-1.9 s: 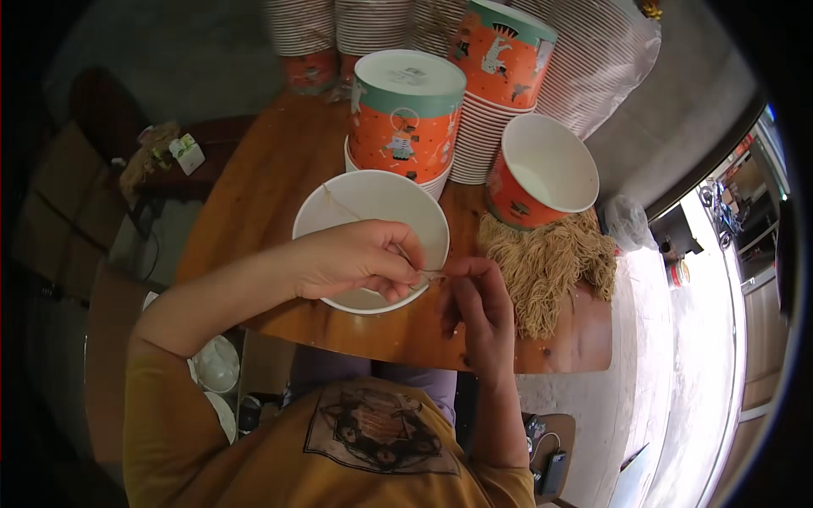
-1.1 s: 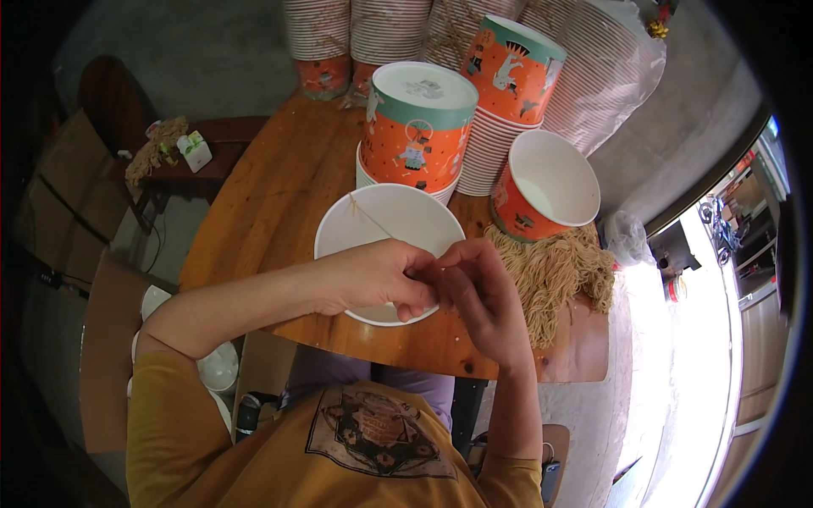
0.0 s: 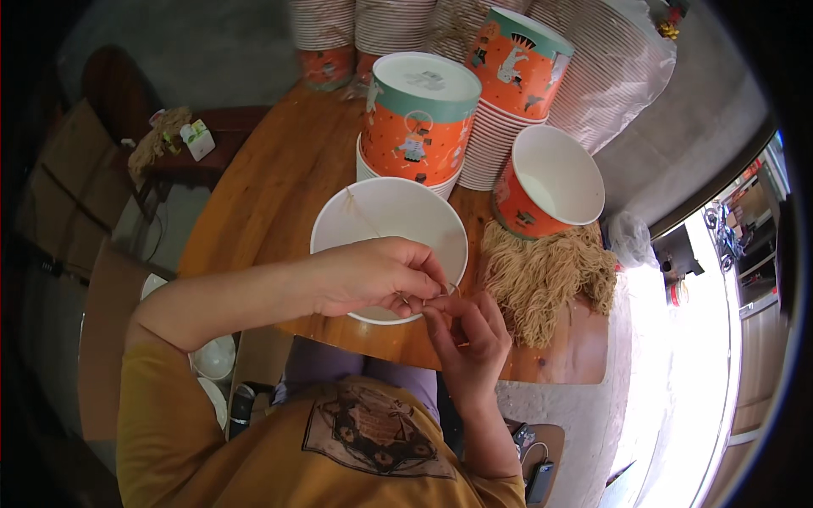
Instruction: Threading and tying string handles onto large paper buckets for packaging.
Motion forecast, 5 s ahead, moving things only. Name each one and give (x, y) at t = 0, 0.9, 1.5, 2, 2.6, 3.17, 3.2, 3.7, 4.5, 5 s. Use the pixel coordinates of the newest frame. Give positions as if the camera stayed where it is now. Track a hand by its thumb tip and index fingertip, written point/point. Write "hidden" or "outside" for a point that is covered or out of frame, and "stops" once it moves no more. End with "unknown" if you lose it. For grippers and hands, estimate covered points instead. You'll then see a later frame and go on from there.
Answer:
orange and teal paper bucket: (389, 249) (394, 249) (405, 252) (402, 256) (406, 252) (405, 253) (404, 253) (412, 253) stops
tan twine string: (440, 295) (439, 283) (449, 300) (449, 295) (450, 286) (457, 293) (458, 293) (464, 291) (464, 290) (470, 290)
left hand: (436, 290)/(442, 289) (427, 294)/(436, 280) (441, 300)/(448, 289) (441, 303)/(435, 297) (436, 288)/(454, 266) (445, 295)/(440, 285) (445, 295)/(440, 285) (455, 293)/(462, 263) (452, 309)/(473, 272) (450, 306)/(475, 273)
right hand: (428, 314)/(435, 306) (453, 313)/(441, 300) (449, 306)/(454, 301) (452, 308)/(458, 297) (457, 299)/(463, 300) (451, 306)/(462, 304) (451, 306)/(463, 304) (465, 301)/(476, 296) (467, 305)/(473, 298) (479, 302)/(473, 301)

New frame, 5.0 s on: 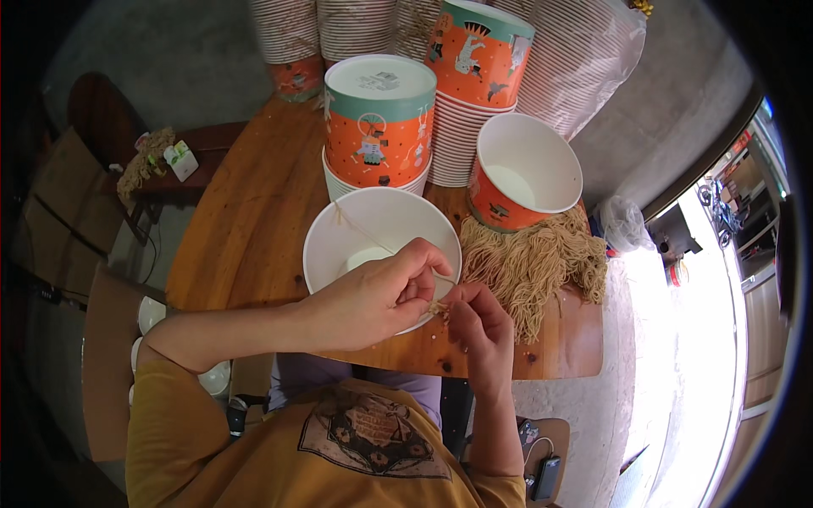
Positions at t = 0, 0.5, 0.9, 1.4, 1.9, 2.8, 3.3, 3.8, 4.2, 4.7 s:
orange and teal paper bucket: (382, 258) (382, 259) (382, 258) (386, 259) (386, 259) (386, 253) (393, 260) (382, 260) (377, 260) (254, 321)
tan twine string: (441, 291) (433, 293) (437, 302) (443, 289) (445, 294) (432, 295) (418, 286) (379, 280) (390, 267) (327, 244)
left hand: (421, 309)/(443, 273) (410, 306)/(415, 293) (420, 312)/(412, 304) (417, 307)/(411, 300) (419, 304)/(413, 297) (409, 314)/(413, 293) (340, 316)/(355, 306) (366, 297)/(358, 289) (343, 323)/(345, 317) (246, 258)/(262, 249)
right hand: (451, 302)/(446, 302) (441, 310)/(443, 305) (430, 319)/(443, 302) (445, 319)/(457, 312) (450, 320)/(460, 315) (441, 328)/(452, 315) (438, 299)/(438, 290) (393, 273)/(401, 268) (413, 258)/(419, 258) (383, 217)/(379, 220)

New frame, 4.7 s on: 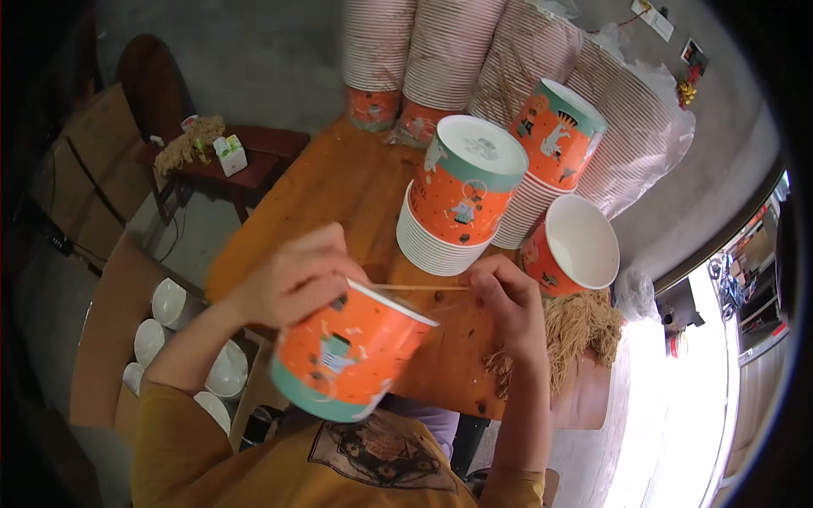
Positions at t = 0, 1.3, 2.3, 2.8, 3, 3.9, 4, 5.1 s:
orange and teal paper bucket: (348, 349) (365, 174) stops
orange and teal paper bucket: (570, 248) (570, 248) (424, 287) (460, 292) (460, 292) (460, 292) (460, 292) (448, 288)
tan twine string: hidden hidden hidden (497, 357) (496, 370) (518, 354) (518, 349) (476, 354)
left hand: (342, 287)/(358, 281) (471, 299)/(488, 289) (404, 352)/(430, 337) (469, 420)/(483, 373) (484, 404)/(489, 362) (512, 340)/(521, 313) (504, 342)/(512, 310) (466, 357)/(469, 348)
right hand: (472, 274)/(464, 275) (521, 356)/(524, 353) (531, 343)/(533, 344) (491, 365)/(487, 371) (492, 377)/(493, 383) (522, 364)/(521, 367) (525, 356)/(524, 358) (478, 356)/(473, 357)

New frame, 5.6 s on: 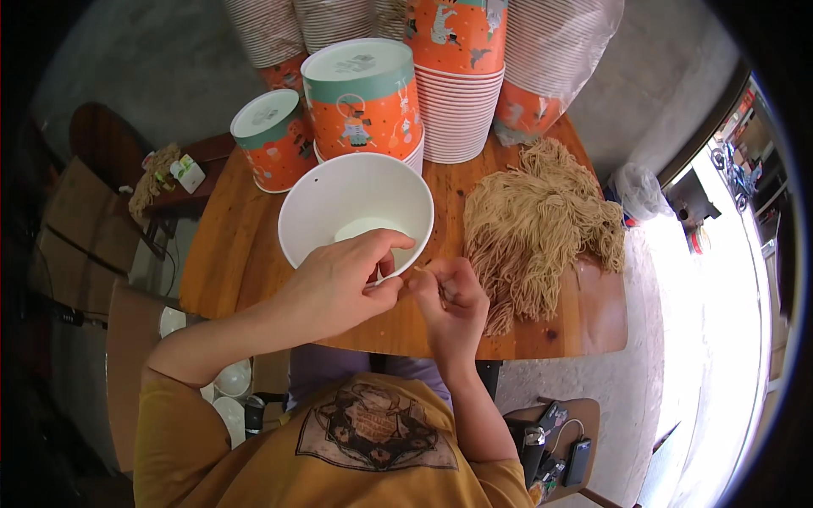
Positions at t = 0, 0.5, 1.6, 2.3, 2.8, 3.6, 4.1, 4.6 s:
orange and teal paper bucket: (356, 224) (355, 223) (363, 224) (376, 242) (332, 248) (341, 240) (340, 239) (352, 241)
tan twine string: (414, 271) (404, 275) (409, 239) (432, 286) (390, 271) (419, 257) (415, 265) (395, 280)
left hand: (393, 285)/(401, 250) (394, 277)/(405, 251) (401, 249)/(408, 230) (433, 274)/(440, 271) (389, 271)/(395, 273) (404, 262)/(410, 268) (405, 262)/(407, 268) (413, 263)/(419, 264)
right hand: (419, 277)/(426, 276) (410, 277)/(420, 273) (412, 255)/(419, 251) (435, 295)/(441, 288) (388, 249)/(393, 246) (427, 254)/(435, 250) (424, 269)/(431, 270) (398, 286)/(410, 279)

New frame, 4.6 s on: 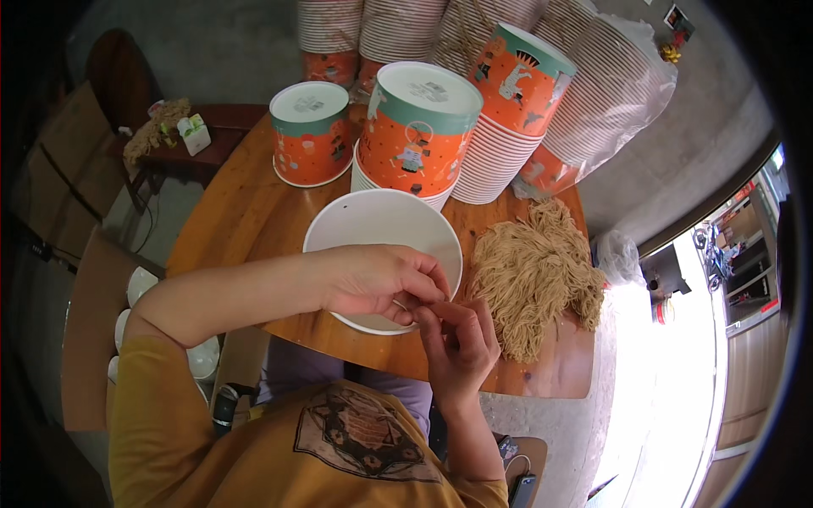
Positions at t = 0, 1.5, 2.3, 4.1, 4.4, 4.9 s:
tan twine string: (419, 306) (446, 310) (450, 311) (453, 321) (454, 315) (439, 322)
left hand: (441, 295)/(443, 296) (435, 311)/(434, 301) (445, 313)/(453, 284) (448, 317)/(447, 286) (445, 320)/(451, 289) (425, 316)/(423, 309)
right hand: (420, 312)/(436, 309) (444, 315)/(455, 318) (454, 316)/(463, 317) (469, 319)/(463, 317) (456, 319)/(460, 318) (452, 330)/(459, 329)

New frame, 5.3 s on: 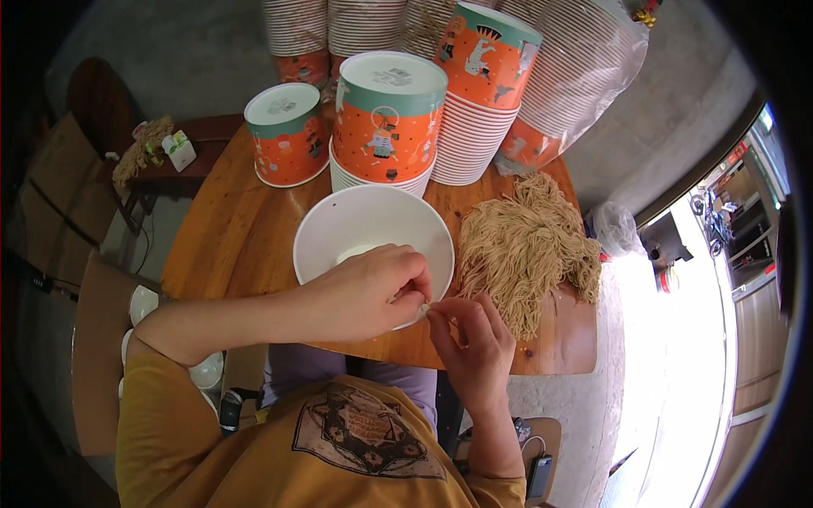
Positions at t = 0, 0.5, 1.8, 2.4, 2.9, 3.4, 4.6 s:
orange and teal paper bucket: (373, 258) (377, 257) (401, 263) (337, 246) (327, 239) stops
tan twine string: (426, 309) (433, 321) (382, 264) (384, 215) (382, 207) (392, 226) (403, 234)
left hand: (416, 303)/(412, 293) (397, 328)/(397, 299) (342, 300)/(338, 290) (274, 218)/(285, 209) (394, 347)/(387, 271) (351, 351)/(351, 337) (338, 303)/(349, 283)
right hand: (434, 316)/(444, 309) (460, 336)/(466, 328) (405, 251)/(418, 255) (468, 219)/(453, 222) (454, 225)/(432, 204) (432, 276)/(434, 255) (380, 308)/(391, 309)

